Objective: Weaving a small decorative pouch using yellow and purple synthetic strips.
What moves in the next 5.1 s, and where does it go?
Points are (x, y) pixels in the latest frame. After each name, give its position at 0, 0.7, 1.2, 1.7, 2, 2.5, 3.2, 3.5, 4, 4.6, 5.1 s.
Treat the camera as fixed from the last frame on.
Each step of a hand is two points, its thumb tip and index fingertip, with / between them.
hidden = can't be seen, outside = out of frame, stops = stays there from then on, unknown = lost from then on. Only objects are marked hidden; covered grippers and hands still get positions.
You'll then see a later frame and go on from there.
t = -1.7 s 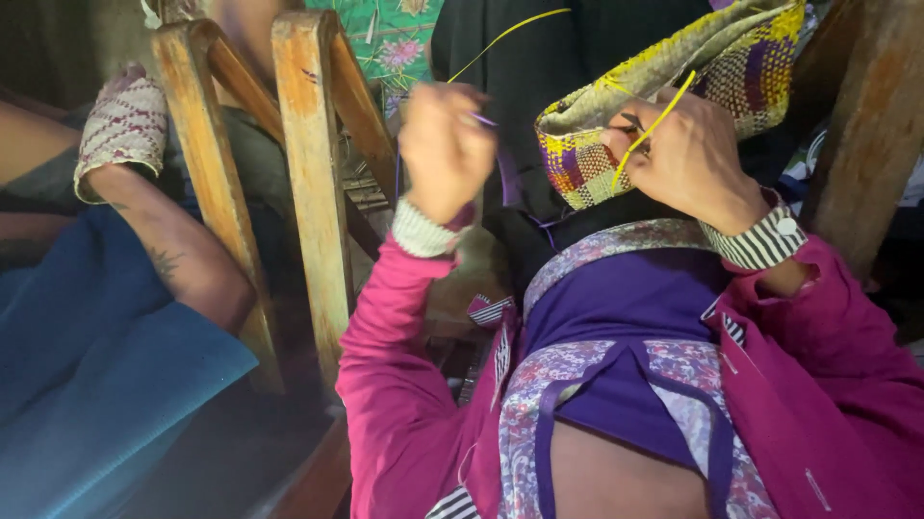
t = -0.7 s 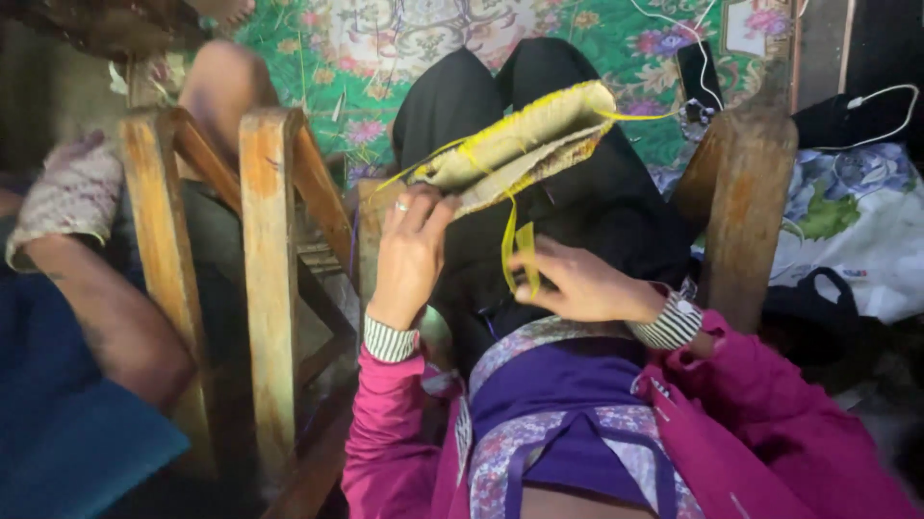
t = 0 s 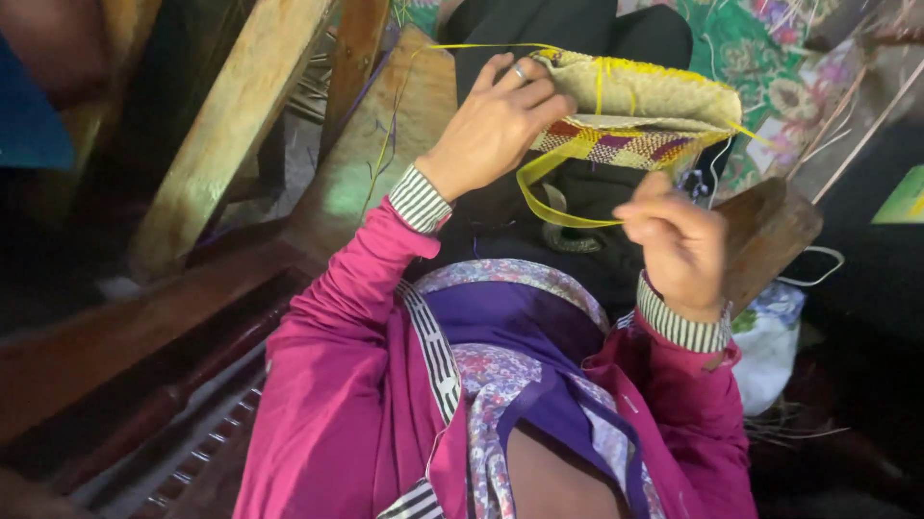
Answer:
woven yellow and purple checkered pouch: (635, 112) (621, 147) (620, 160) (624, 124) (626, 129) (613, 167) (600, 171) (598, 127) (595, 119) (579, 120) (568, 131)
long yellow weaving strip: (549, 213) (597, 308) (524, 275) (636, 250) (615, 246) (650, 164) (570, 257) (559, 232) (539, 160) (543, 188) (590, 103)
left hand: (550, 114)/(563, 111) (564, 119)/(568, 107) (582, 145)/(581, 129) (581, 78)/(580, 86) (579, 92)/(585, 85) (566, 125)/(565, 124) (572, 138)/(584, 136) (569, 125)/(553, 100) (614, 136)/(606, 111) (580, 118)/(607, 116) (608, 143)/(627, 112)
right hand: (627, 214)/(615, 213) (644, 426)/(631, 410) (583, 155)/(571, 171) (669, 347)/(651, 330) (628, 372)/(626, 370) (632, 237)/(624, 237) (649, 182)/(638, 185) (627, 148)/(618, 147) (598, 142)/(602, 116) (615, 123)/(614, 108) (647, 116)/(642, 128)

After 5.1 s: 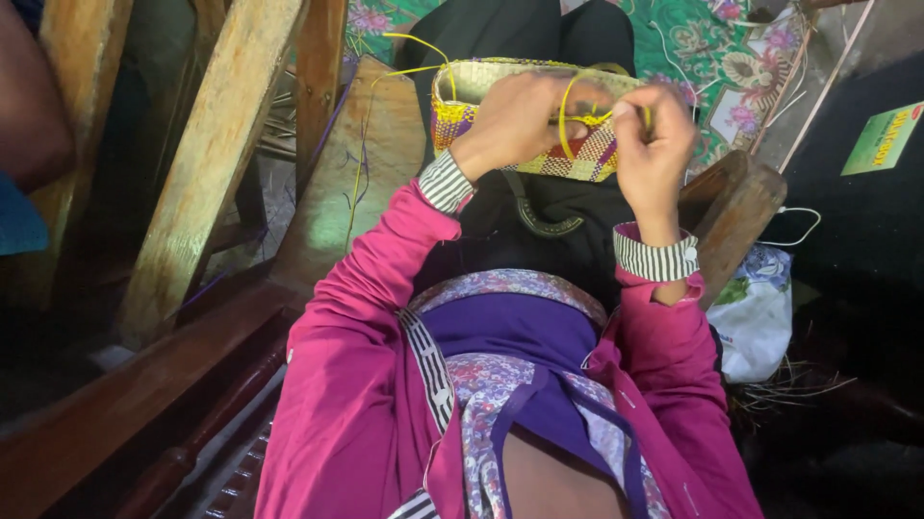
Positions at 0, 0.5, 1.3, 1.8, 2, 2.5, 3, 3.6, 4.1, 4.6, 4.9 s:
woven yellow and purple checkered pouch: (549, 123) (547, 124) (542, 126) (540, 126) (536, 127) (535, 127) (525, 129) (524, 131) (529, 120) (526, 122) (531, 130)
long yellow weaving strip: (569, 94) (629, 156) (631, 163) (612, 160) (622, 176) (613, 172) (574, 184) (607, 200) (700, 185) (593, 55) (640, 46)
thin metal weaving tool: hidden hidden (681, 127) (684, 131) (685, 133) (678, 146) (634, 145) hidden hidden hidden hidden
left hand: (588, 133)/(606, 101) (581, 132)/(589, 123) (572, 136)/(582, 124) (578, 149)/(588, 138) (581, 150)/(578, 143) (575, 146)/(570, 148) (572, 170)/(575, 162) (565, 176)/(577, 155) (548, 152)/(542, 137) (519, 98)/(522, 107) (538, 70)/(558, 76)
right hand: (626, 105)/(622, 117) (633, 98)/(638, 99) (634, 106)/(639, 107) (629, 108)/(628, 112) (629, 115)/(629, 116) (632, 117)/(630, 126) (605, 144)/(600, 135) (648, 152)/(625, 148) (712, 216)/(715, 209) (581, 126)/(592, 120) (602, 124)/(603, 126)

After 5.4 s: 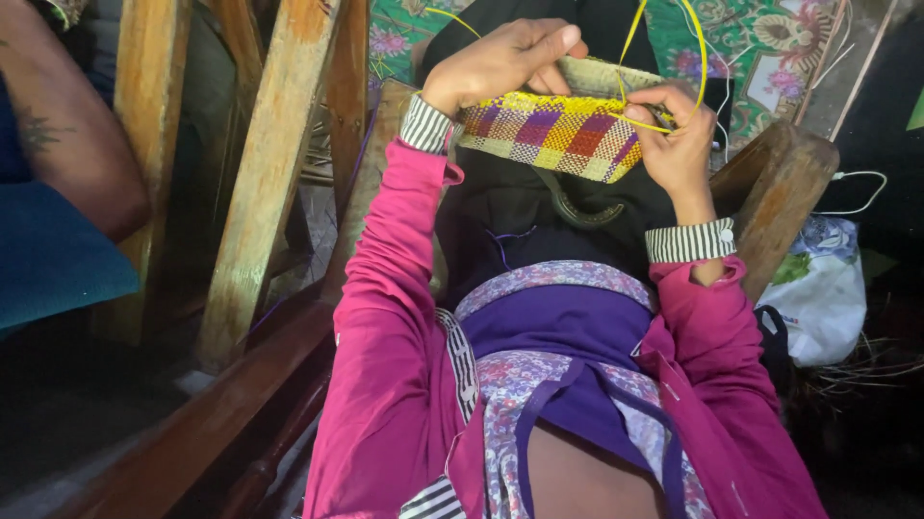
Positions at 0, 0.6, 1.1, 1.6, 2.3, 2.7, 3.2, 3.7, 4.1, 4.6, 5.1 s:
woven yellow and purple checkered pouch: (556, 123) (558, 114) (564, 125) (563, 161) (589, 143) (599, 141) (589, 143) (582, 141) (586, 140) (596, 121) (592, 123)
long yellow weaving strip: (696, 29) (710, 32) (663, 61) (622, 246) (799, 233) (748, 261) (668, 305) (657, 289) (649, 248) (694, 110) (629, 62)
thin metal weaving tool: hidden hidden hidden (646, 194) hidden hidden (657, 187) (654, 145) (653, 119) (650, 80) (656, 73)
left hand: (576, 34)/(581, 64) (576, 8)/(587, 37) (568, 56)/(574, 78) (568, 217)/(584, 185) (593, 183)/(633, 167) (620, 186)/(633, 178) (626, 195)/(622, 191) (620, 196)/(619, 185) (620, 193)/(612, 192) (638, 157)/(631, 139) (641, 152)/(628, 141)
right hand: (631, 101)/(632, 103) (632, 93)/(633, 91) (620, 121)/(632, 123) (614, 198)/(630, 184) (765, 366)/(744, 326) unknown

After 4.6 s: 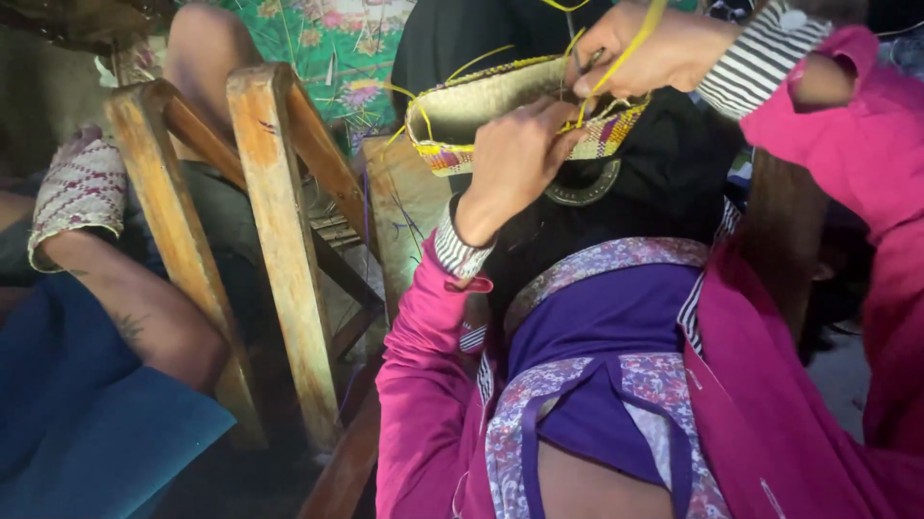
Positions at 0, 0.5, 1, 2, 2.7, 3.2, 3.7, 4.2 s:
woven yellow and purple checkered pouch: (527, 115) (525, 119) (529, 115) (516, 114) (508, 121) (498, 125) (470, 112) (468, 105)
long yellow weaving strip: (632, 46) (538, 35) (635, 39) (589, 29) (571, 38) (489, 44) (406, 77) (455, 35)
thin metal weaving tool: (570, 40) (575, 27) (580, 14) (553, 17) (534, 41) (519, 59) (467, 57) (507, 121)
left hand: (586, 131)/(573, 114) (590, 123)/(571, 117) (579, 108)/(562, 103) (554, 98)/(544, 80) (542, 104)/(536, 87) (529, 121)/(525, 106) (499, 111)/(495, 101) (479, 87)/(472, 86)
right hand: (573, 92)/(579, 96) (596, 83)/(576, 96) (581, 68)/(580, 76) (556, 68)/(551, 69) (541, 75)/(537, 57) (516, 64)/(508, 44) (506, 114)/(550, 126) (525, 159)/(542, 164)

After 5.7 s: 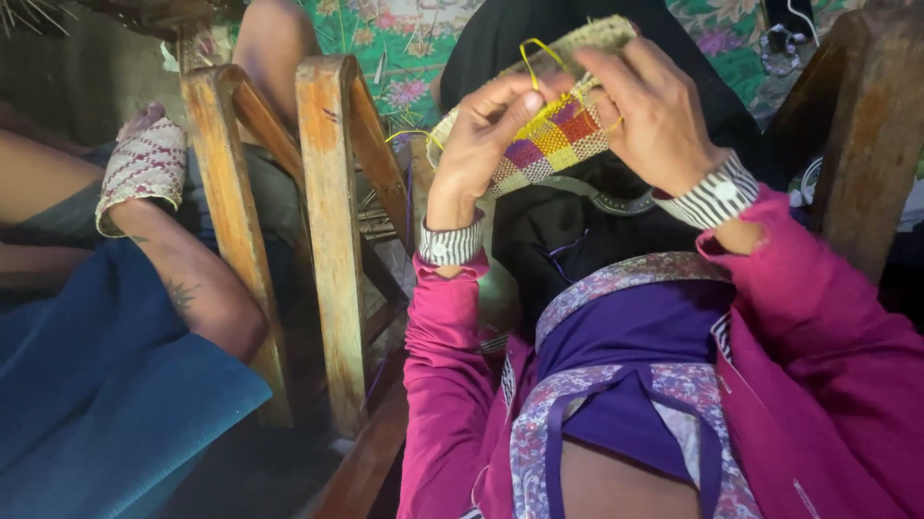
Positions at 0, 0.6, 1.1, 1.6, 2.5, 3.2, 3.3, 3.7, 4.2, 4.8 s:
woven yellow and purple checkered pouch: (537, 115) (524, 124) (531, 120) (531, 116) (520, 117) (520, 114) (520, 116) (533, 127) (550, 131) (545, 129)
long yellow weaving strip: (537, 52) (531, 80) (538, 67) (547, 63) (558, 64) (546, 59) (546, 67) (587, 197) (642, 244) (614, 263)
left hand: (540, 99)/(553, 94) (497, 64)/(517, 68) (523, 75)/(542, 27) (536, 68)/(541, 17) (558, 119)/(569, 34) (550, 103)/(543, 34) (547, 99)/(544, 48) (562, 118)/(570, 111) (582, 125)/(587, 114) (581, 140)/(590, 122)
right hand: (595, 91)/(583, 65) (585, 98)/(564, 99) (567, 137)/(596, 105) (574, 100)/(583, 109) (578, 134)/(572, 137) (573, 115)/(588, 138) (570, 137)/(596, 155) (593, 216)/(604, 234) (648, 266)/(663, 284) (603, 114)/(611, 122)

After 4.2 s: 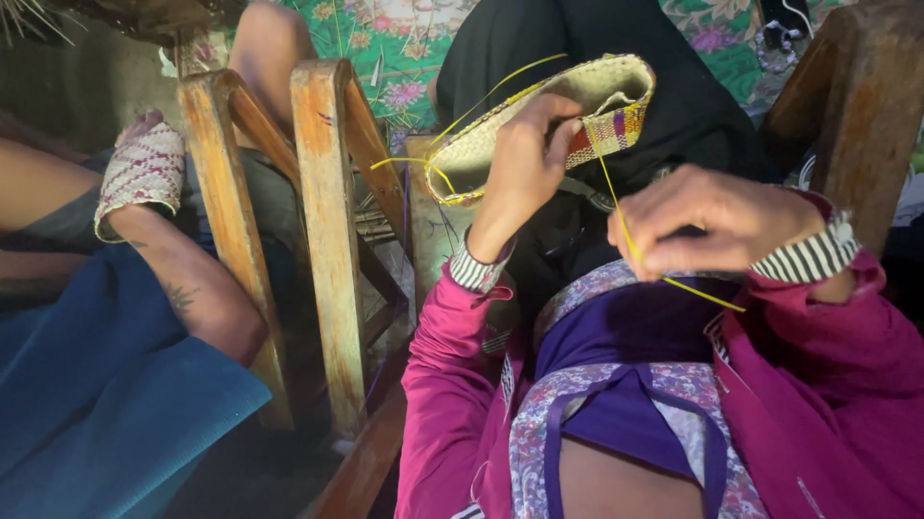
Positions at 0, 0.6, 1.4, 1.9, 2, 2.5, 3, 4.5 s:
long yellow weaving strip: (630, 242) (606, 261) (659, 191) (742, 136) (691, 96) (736, 37) (549, 254) (565, 37)
left hand: (572, 124)/(577, 112) (571, 138)/(580, 121) (568, 129)/(577, 111) (568, 129)/(568, 118) (576, 128)/(568, 121) (576, 110)/(579, 108) (570, 116)/(575, 78) (594, 121)/(595, 119)
right hand: (635, 264)/(652, 282) (591, 113)/(599, 120) (593, 125)/(583, 150) (665, 83)/(663, 145) (708, 57)/(698, 131) (910, 0)/(853, 55) (656, 152)/(620, 143) outside/(602, 18)

